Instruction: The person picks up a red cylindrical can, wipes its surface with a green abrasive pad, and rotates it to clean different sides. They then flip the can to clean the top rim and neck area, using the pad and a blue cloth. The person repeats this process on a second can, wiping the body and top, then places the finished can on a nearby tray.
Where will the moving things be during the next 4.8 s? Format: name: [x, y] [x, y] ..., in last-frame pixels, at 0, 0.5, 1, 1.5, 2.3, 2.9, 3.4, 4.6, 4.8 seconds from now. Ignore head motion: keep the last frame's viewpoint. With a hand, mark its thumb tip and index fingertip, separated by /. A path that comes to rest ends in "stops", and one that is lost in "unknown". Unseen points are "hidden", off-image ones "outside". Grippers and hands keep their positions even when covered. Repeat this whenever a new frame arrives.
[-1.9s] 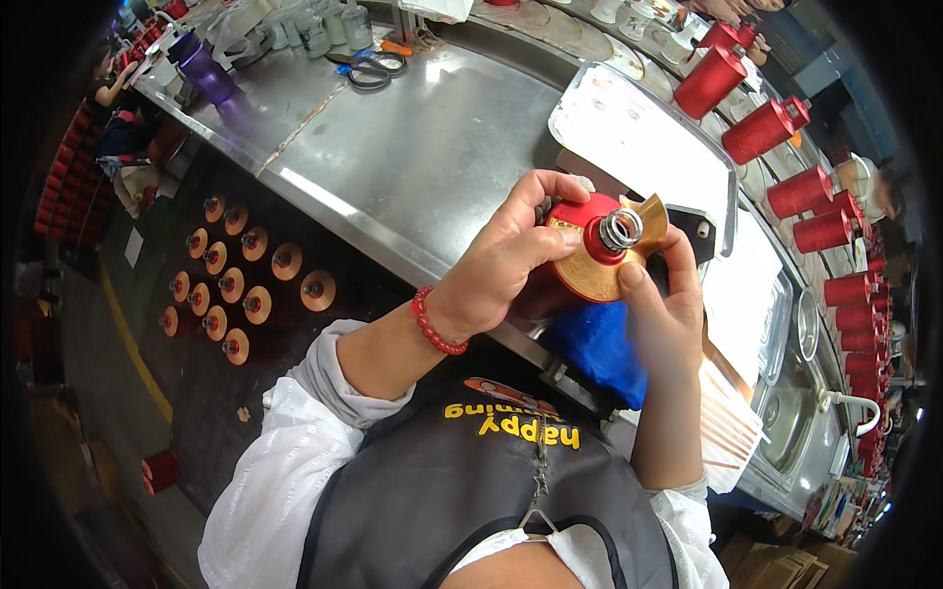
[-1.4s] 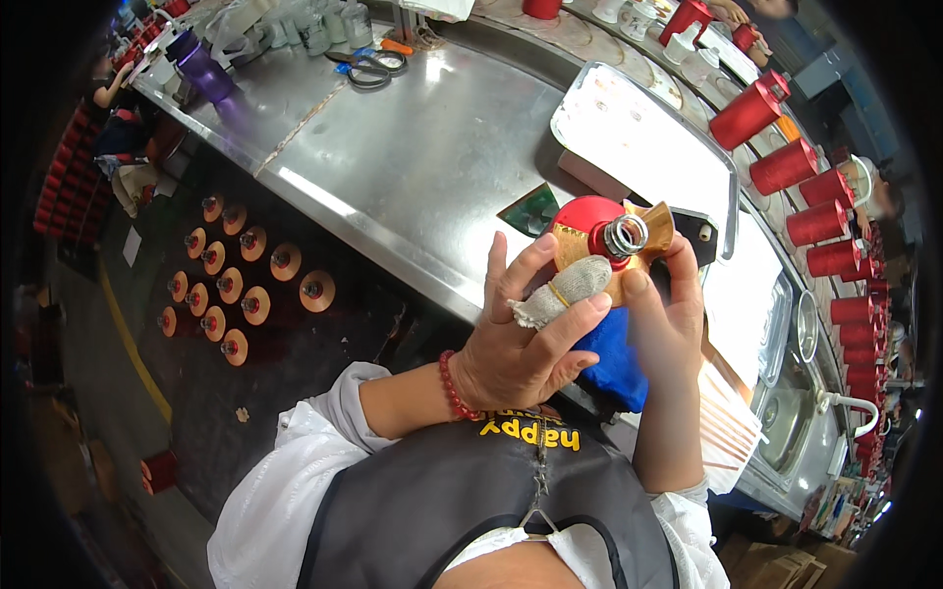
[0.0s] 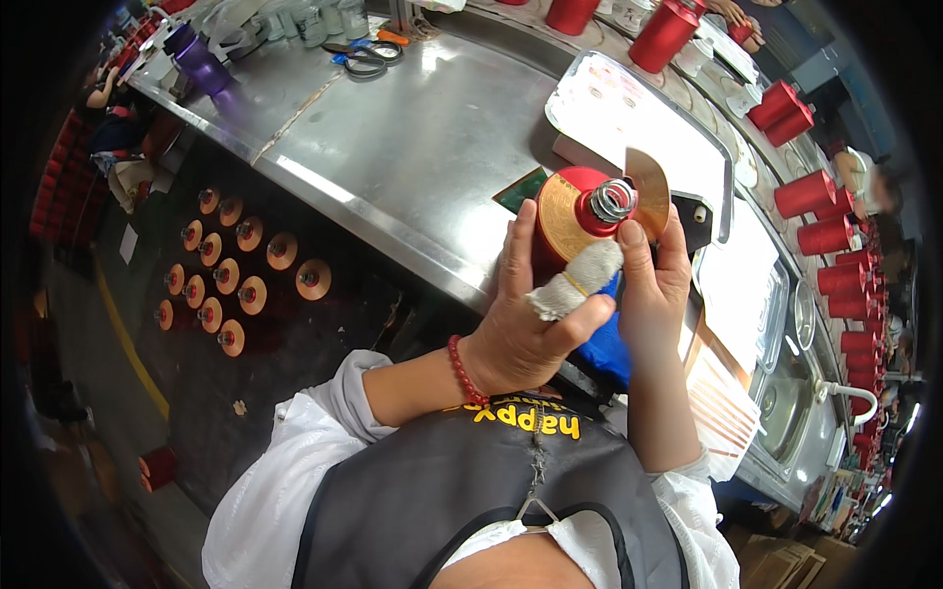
left hand: [583, 302]/[596, 289] [579, 261]/[547, 202] [577, 272]/[546, 208] [579, 257]/[547, 195] [577, 279]/[574, 258] [586, 296]/[604, 289] [579, 287]/[588, 291] [555, 237]/[563, 171] [553, 232]/[568, 173]
right hand: [623, 224]/[624, 199] [629, 231]/[631, 212] [637, 227]/[623, 199] [621, 239]/[619, 203] [601, 256]/[621, 218] [618, 226]/[619, 216] [617, 232]/[618, 221] [567, 274]/[625, 206] [560, 264]/[623, 205]

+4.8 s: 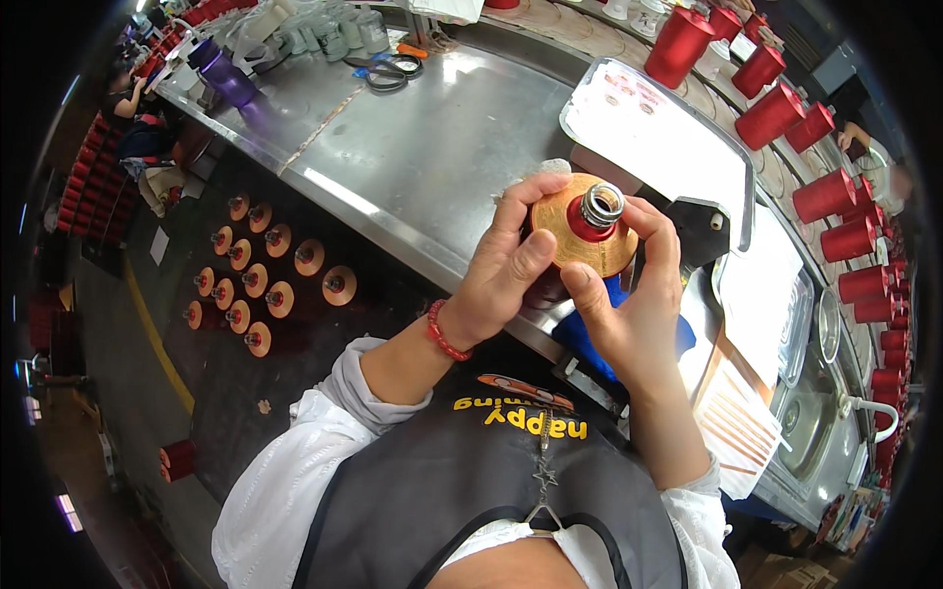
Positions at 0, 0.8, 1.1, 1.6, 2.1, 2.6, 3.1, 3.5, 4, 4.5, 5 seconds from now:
left hand: [545, 236]/[565, 179] [560, 221]/[571, 172] [578, 227]/[580, 172] [595, 244]/[588, 173] [592, 251]/[586, 175] [558, 213]/[585, 178] [559, 216]/[580, 171] [565, 254]/[558, 165] [595, 265]/[566, 172] stops
right hand: [558, 269]/[622, 208] [625, 237]/[622, 208] [618, 238]/[623, 208] [622, 241]/[627, 211] [624, 243]/[629, 213] [608, 248]/[625, 203] [618, 247]/[617, 203] [639, 253]/[621, 201] [630, 256]/[621, 200] stops

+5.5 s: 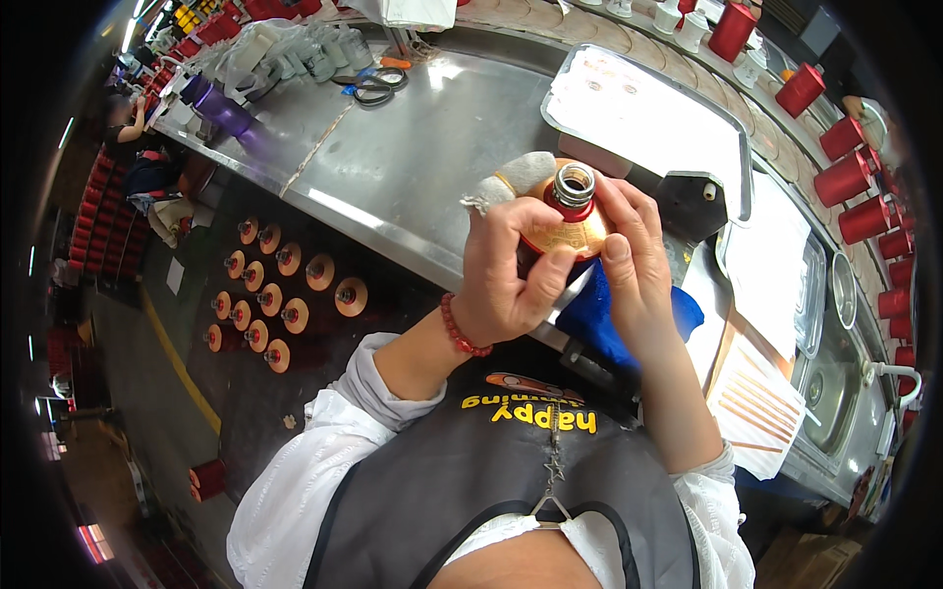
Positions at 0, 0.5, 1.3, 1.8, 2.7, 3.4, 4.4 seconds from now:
left hand: [565, 257]/[544, 212] [565, 256]/[553, 233] [553, 254]/[540, 218] [532, 220]/[548, 175] [554, 278]/[544, 231] [576, 273]/[588, 245] [577, 293]/[538, 154]

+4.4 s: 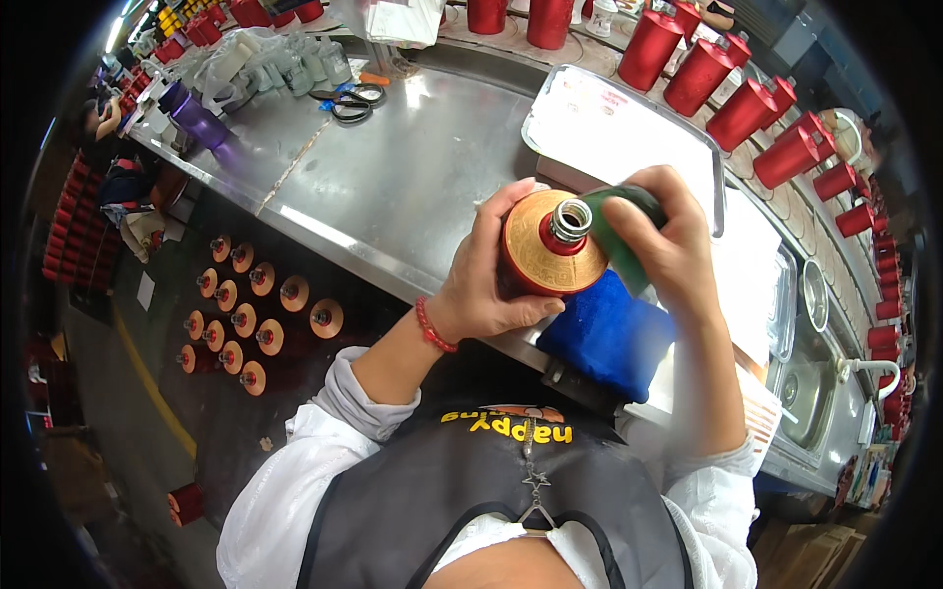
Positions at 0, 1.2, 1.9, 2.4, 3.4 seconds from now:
green scraper pad with black grip: [623, 228] [596, 185] [616, 179] [581, 183] [536, 178]
left hand: [564, 315]/[526, 183] [575, 303]/[555, 199] [570, 288]/[549, 196] [554, 271]/[572, 200] [554, 251]/[566, 193]
right hand: [612, 204]/[626, 193] [581, 171]/[589, 154] [595, 159]/[605, 149] [564, 173]/[566, 148] [514, 175]/[515, 156]

